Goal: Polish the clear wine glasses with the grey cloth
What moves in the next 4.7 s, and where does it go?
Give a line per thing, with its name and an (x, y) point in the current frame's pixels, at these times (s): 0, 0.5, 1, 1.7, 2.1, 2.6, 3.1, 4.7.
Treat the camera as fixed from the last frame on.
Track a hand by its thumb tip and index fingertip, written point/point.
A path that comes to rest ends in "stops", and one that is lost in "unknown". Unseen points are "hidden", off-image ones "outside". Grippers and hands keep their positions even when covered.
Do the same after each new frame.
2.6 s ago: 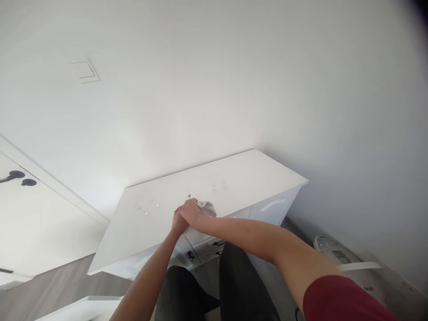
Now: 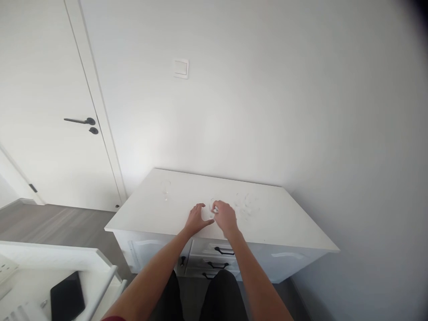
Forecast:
grey cloth: (208, 228) (214, 223) (228, 218) (207, 204) (204, 218) (201, 215) (207, 210) hidden
right hand: (219, 213)/(214, 212) (209, 218)/(206, 220) (237, 207)/(233, 209) (206, 214)/(199, 203) (207, 219)/(198, 213) (204, 218)/(198, 214) (203, 224)/(197, 220) (203, 222)/(196, 215)

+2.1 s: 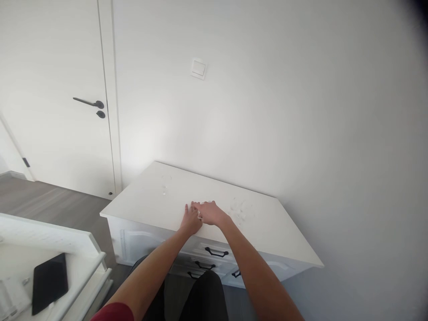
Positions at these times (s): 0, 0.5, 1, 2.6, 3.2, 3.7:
grey cloth: (200, 215) (198, 212) (204, 208) hidden (199, 205) (198, 214)
right hand: (202, 217)/(194, 210) (200, 215)/(194, 211) (198, 221)/(193, 216) (199, 218)/(193, 211) (204, 207)/(200, 203) (199, 218)/(193, 207)

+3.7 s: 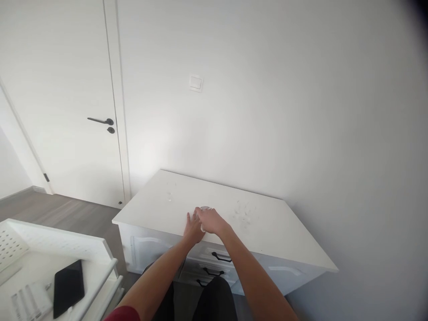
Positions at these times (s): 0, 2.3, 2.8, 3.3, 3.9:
grey cloth: (203, 219) (204, 219) (205, 220) (202, 216) (193, 220)
right hand: (204, 223)/(198, 213) (208, 217)/(206, 217) (205, 218)/(201, 221) (209, 217)/(206, 218) (202, 223)/(197, 213)

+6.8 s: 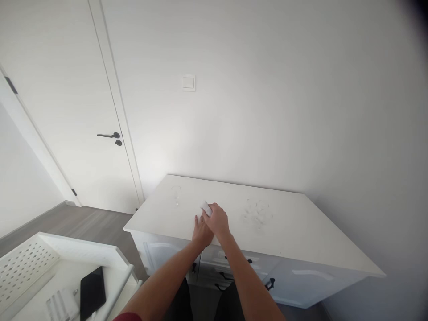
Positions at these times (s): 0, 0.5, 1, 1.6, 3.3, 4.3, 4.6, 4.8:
grey cloth: (207, 210) (203, 224) (211, 215) (216, 213) hidden (218, 224) stops
right hand: (205, 211)/(206, 209) (204, 227)/(204, 224) (197, 205)/(201, 213) (219, 208)/(212, 210) unknown

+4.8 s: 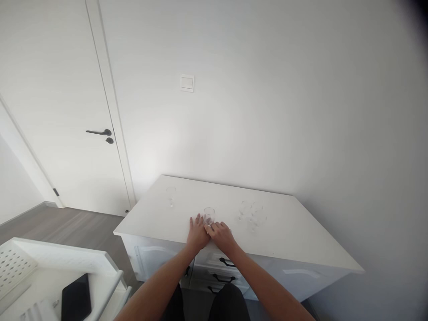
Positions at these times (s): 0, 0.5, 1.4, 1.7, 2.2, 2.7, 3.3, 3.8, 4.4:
grey cloth: (210, 226) (212, 228) (218, 234) (221, 229) (224, 210) (201, 214) (204, 218) (207, 222) (206, 218)
clear wine glass: (209, 216) (219, 214) (213, 221) (211, 221) (208, 218) hidden hidden (205, 217) (207, 215)
right hand: (211, 231)/(206, 226) (221, 213)/(217, 209) (216, 217)/(216, 216) (235, 212)/(235, 215) (240, 200)/(235, 200) (200, 216)/(203, 220) (199, 216)/(198, 216) (199, 206)/(201, 216) (206, 199)/(206, 206)

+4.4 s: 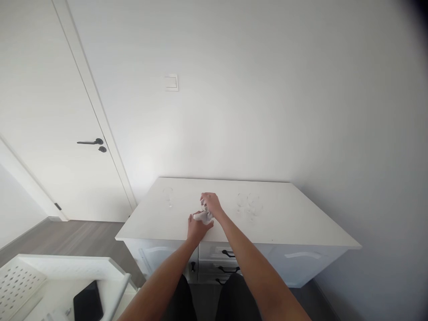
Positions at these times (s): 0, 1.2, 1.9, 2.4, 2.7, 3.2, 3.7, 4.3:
grey cloth: (204, 215) (203, 213) (207, 214) (208, 211) (211, 212) (208, 218) (208, 218) (219, 205)
right hand: (202, 196)/(203, 203) (204, 220)/(201, 212) (203, 213)/(204, 209) (204, 208)/(206, 208) (214, 208)/(211, 203) (190, 213)/(200, 213) (194, 198)/(202, 207) (199, 209)/(197, 208)

